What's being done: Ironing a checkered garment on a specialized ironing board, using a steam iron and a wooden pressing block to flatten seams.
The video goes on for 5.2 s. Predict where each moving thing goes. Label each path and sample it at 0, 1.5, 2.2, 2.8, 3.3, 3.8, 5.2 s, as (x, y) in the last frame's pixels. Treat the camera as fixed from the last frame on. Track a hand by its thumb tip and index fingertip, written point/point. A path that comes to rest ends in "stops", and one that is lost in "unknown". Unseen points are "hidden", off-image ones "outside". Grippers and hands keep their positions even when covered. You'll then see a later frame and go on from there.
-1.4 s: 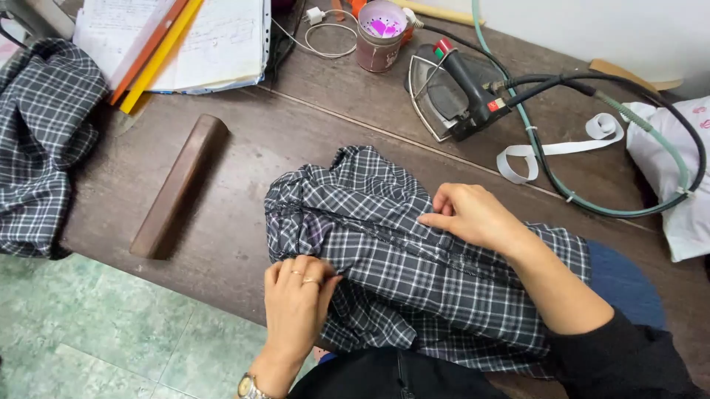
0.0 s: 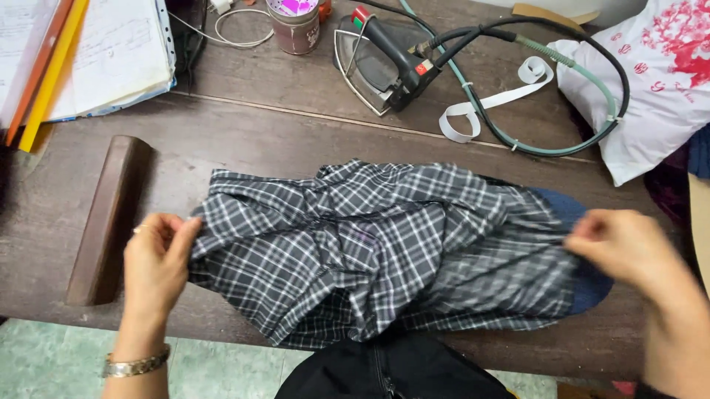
dark checkered garment: (377, 249) (386, 248) (390, 250) (383, 249) (381, 230) (365, 228) (373, 276)
steam iron: (385, 63) (385, 63) (385, 63) (385, 63) (385, 63) (382, 68) (360, 192)
left hand: (197, 221)/(187, 236) (314, 241)/(317, 236) (359, 235)/(358, 235) (287, 246)/(294, 236) (286, 252)/(302, 237) (279, 246)/(306, 224) (226, 231)/(235, 221)
right hand: (568, 245)/(580, 249) (415, 223)/(417, 220) (400, 220)/(415, 218) (436, 222)/(446, 214) (409, 61)/(417, 45) (365, 34)/(384, 55) (355, 221)/(387, 178)

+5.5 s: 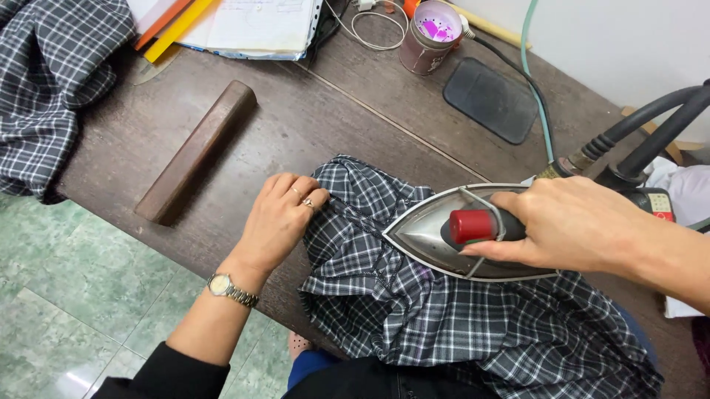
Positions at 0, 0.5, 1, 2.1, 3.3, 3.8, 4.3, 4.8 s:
dark checkered garment: (438, 305) (440, 303) (435, 317) (414, 269) (422, 283) (410, 264) (150, 158) (83, 57)
steam iron: (483, 233) (427, 220) (474, 257) (490, 126) (482, 124) stops
left hand: (315, 196)/(323, 194) (304, 203)/(312, 200) (310, 205)/(316, 199) (272, 268)/(277, 247) (352, 178)/(346, 169) (331, 153)/(313, 151) outside outside
right hand: (469, 256)/(509, 226) (402, 233)/(446, 209) (463, 262)/(507, 248) (478, 94)/(495, 114) (539, 286)/(556, 260) (530, 305)/(529, 309) (314, 89)/(319, 86) (266, 166)/(265, 165)

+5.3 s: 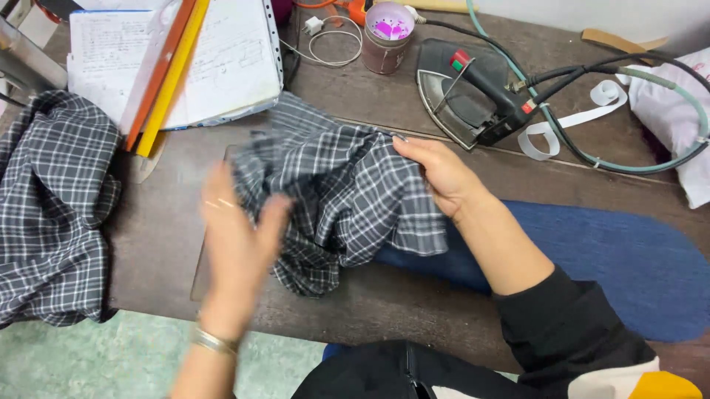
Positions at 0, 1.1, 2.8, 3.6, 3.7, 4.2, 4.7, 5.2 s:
dark checkered garment: (333, 194) (298, 179) (225, 155) (471, 261) (456, 261) (463, 261) (486, 262) (475, 264)
left hand: (287, 202)/(233, 172) (343, 209)/(343, 205) (261, 278)/(241, 268) outside outside/(637, 396) (350, 166)/(340, 163) (368, 169)/(357, 191) (337, 230)/(326, 228)
right hand: (393, 144)/(383, 145) (360, 204)/(350, 197) (386, 99)/(361, 88) (615, 210)/(613, 190) (632, 217)/(629, 202) (641, 238)/(628, 254) (697, 236)/(696, 248) (677, 308)/(668, 323)

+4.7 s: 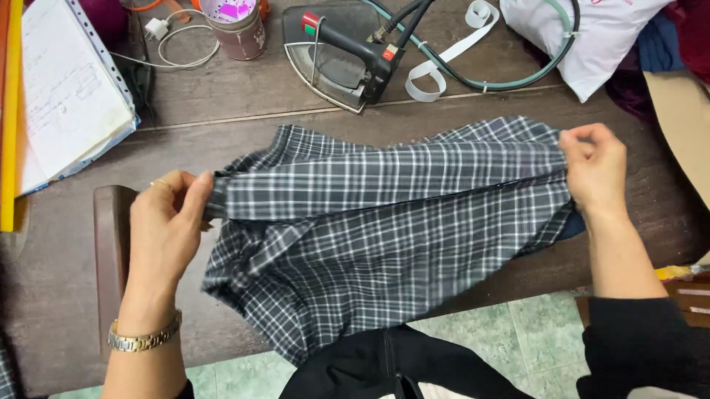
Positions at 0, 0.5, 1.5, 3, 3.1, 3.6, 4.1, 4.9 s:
dark checkered garment: (372, 227) (371, 231) (377, 226) (389, 210) (387, 209) (378, 207) (376, 209) (371, 195)
left hand: (207, 176)/(206, 202) (222, 243)/(212, 245) (236, 190)/(211, 193) (512, 213)/(517, 182) (515, 211)/(521, 181) (505, 214)/(515, 184) (505, 211)/(512, 184) (499, 203)/(503, 189)
right hand: (561, 136)/(563, 148) (561, 209)/(559, 225) (522, 131)/(537, 136) (530, 156)/(542, 121) (525, 179)/(538, 135) (568, 158)/(548, 174) (538, 180)/(549, 186) (359, 50)/(362, 42)

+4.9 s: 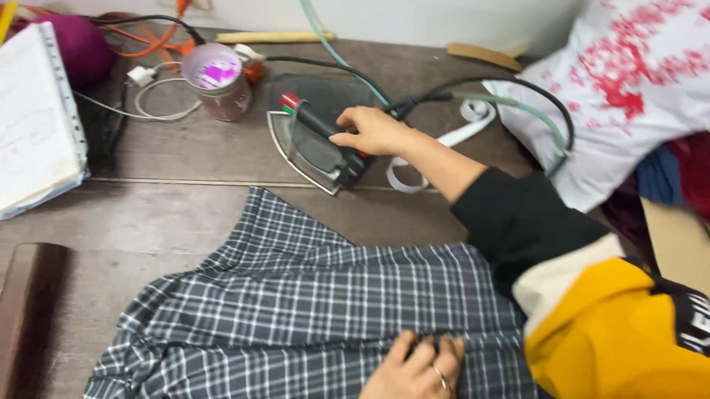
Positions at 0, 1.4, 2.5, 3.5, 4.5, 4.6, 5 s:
dark checkered garment: (311, 316) (277, 314) (295, 305) (298, 340) (289, 332) (292, 339) (310, 323)
steam iron: (318, 144) (607, 388) (468, 377) outside outside outside outside
left hand: (455, 359)/(462, 341) (449, 374)/(462, 340) (311, 383)/(319, 355) (210, 384)/(224, 356) (171, 273)/(157, 292) (178, 267)/(165, 283) (67, 337)/(2, 320)
right hand: (335, 139)/(343, 127) (627, 382)/(625, 362) (459, 395)/(515, 383) outside outside outside/(304, 394) outside

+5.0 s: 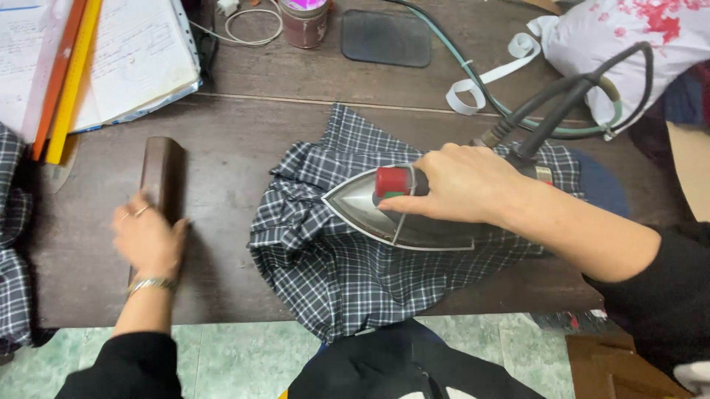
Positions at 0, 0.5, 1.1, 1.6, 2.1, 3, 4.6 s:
dark checkered garment: (372, 249) (372, 249) (372, 249) (372, 249) (372, 249) (391, 227) (235, 283)
steam iron: (405, 208) (588, 208) (704, 187) (563, 42) (392, 24) (423, 24) (423, 24)
wooden pressing block: (159, 194) (218, 150) (455, 193) (484, 176) (157, 184) (204, 175) (204, 175)
blue padded sleeve ironing board: (601, 186) (601, 186) (601, 186) (601, 186) (601, 186) (601, 186) (372, 137)
left hand: (189, 220)/(142, 199) (223, 217)/(182, 177) (447, 223)/(447, 174) (462, 206)/(471, 158) (170, 219)/(126, 206) (289, 174)/(286, 162) (317, 110)/(312, 115)
right hand: (382, 207)/(445, 199) (550, 207)/(599, 205) (659, 169)/outside (515, 41)/(542, 46) (380, 18)/(394, 11) (573, 158)/(572, 158) (463, 234)/(425, 264)

